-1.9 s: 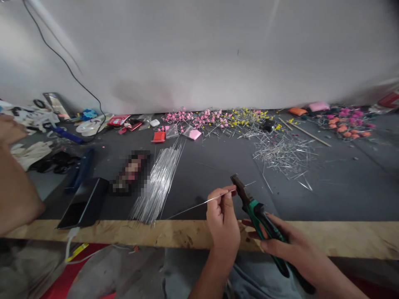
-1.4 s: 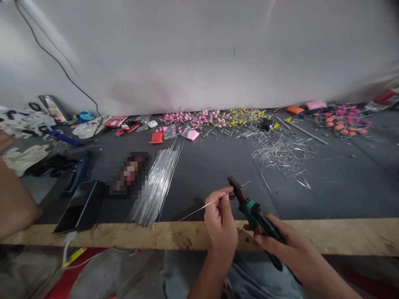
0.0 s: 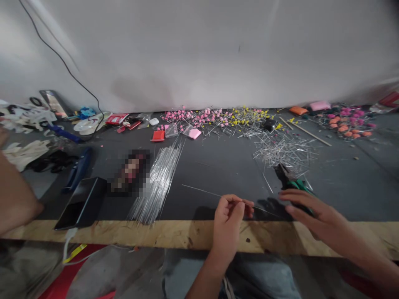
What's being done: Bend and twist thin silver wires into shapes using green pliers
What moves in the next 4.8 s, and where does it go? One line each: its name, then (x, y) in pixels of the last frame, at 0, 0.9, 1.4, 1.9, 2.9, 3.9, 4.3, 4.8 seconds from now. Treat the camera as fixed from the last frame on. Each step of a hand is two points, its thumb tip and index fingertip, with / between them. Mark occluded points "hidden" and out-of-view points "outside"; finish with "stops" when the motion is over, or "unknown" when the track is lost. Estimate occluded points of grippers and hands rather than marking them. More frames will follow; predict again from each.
thin silver wire: (229, 199) (231, 191) (221, 177) (219, 175) (196, 156) (190, 155) (190, 152) (211, 155)
left hand: (240, 201)/(238, 202) (250, 201)/(250, 202) (235, 179)/(234, 181) (234, 185)/(232, 183) (205, 164)/(203, 160) (197, 157)/(195, 155) (199, 157)/(197, 155) (210, 167)/(214, 169)
right hand: (292, 205)/(285, 198) (262, 209)/(259, 215) (253, 177)/(249, 182) unknown

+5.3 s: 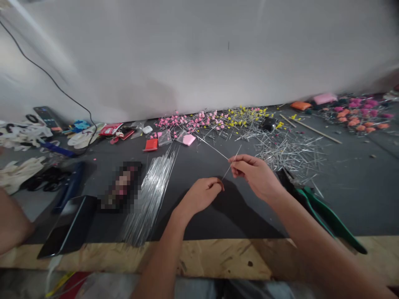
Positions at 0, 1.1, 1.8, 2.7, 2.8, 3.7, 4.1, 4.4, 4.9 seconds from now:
thin silver wire: (229, 167) (217, 188) (219, 182) (217, 183) (217, 184) (216, 196) (208, 197) stops
thin silver wire: (215, 149) (197, 170) (197, 166) (194, 165) (194, 165) (200, 163) stops
left hand: (218, 187)/(225, 194) (224, 169)/(227, 167) (221, 167)/(222, 166) (214, 163)/(213, 160) (215, 163)/(213, 162) (221, 170)/(219, 167) (220, 170)/(219, 167) (218, 169)/(218, 164) (217, 168)/(216, 164)
right hand: (234, 164)/(229, 162) (223, 174)/(219, 175) (223, 165)/(223, 168) (219, 169)/(218, 161) (217, 171)/(216, 161) (222, 166)/(219, 165) (223, 166)/(222, 165) (223, 166)/(222, 166) (221, 171)/(220, 162)

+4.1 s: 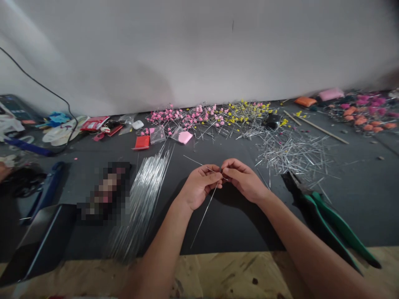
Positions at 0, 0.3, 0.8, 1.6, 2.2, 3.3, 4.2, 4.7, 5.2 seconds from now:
thin silver wire: (208, 208) (205, 205) (207, 207) (210, 203) (214, 203) (215, 206) (218, 201) (214, 203) (211, 205)
thin silver wire: (201, 164) (202, 164) (202, 165) (194, 162) (196, 166) (195, 166) (197, 168) (207, 158) (198, 163)
left hand: (222, 175)/(220, 171) (220, 174)/(219, 168) (218, 173)/(216, 167) (217, 169)/(214, 164) (221, 173)/(225, 168) (221, 175)/(225, 173) (219, 172)/(222, 169) (219, 171)/(222, 170) (221, 174)/(224, 172)
right hand: (225, 170)/(224, 169) (225, 170)/(224, 171) (222, 176)/(221, 165) (220, 173)/(219, 173) (224, 170)/(223, 174) (224, 173)/(224, 177) (224, 170)/(222, 172) (223, 172)/(222, 174) (223, 173)/(222, 176)

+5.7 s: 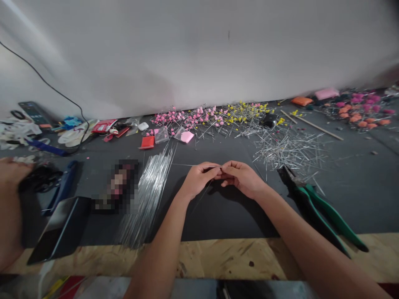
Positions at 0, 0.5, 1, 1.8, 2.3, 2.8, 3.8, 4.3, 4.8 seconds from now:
thin silver wire: (207, 198) hidden hidden hidden hidden hidden (231, 195) stops
thin silver wire: (196, 166) (197, 165) (196, 161) (197, 159) (198, 159) (197, 162) (194, 176) (194, 165) (194, 167)

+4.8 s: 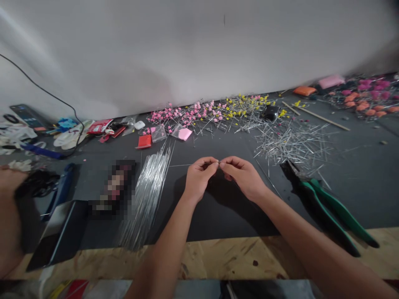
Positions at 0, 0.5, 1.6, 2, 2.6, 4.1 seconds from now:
thin silver wire: (231, 192) (230, 192) (240, 203) (236, 175) (231, 139) hidden
left hand: (218, 165)/(218, 162) (216, 164)/(216, 162) (216, 166)/(220, 164) (216, 170)/(221, 174) (219, 168)/(223, 168) (219, 168)/(221, 168)

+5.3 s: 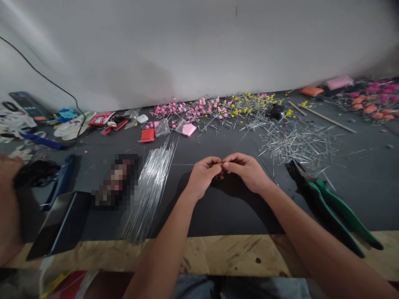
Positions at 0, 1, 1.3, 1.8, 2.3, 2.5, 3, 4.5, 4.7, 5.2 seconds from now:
thin silver wire: hidden (245, 140) (241, 136) (222, 131) (221, 128) (221, 129) (223, 130) (226, 134) (226, 133) (236, 133)

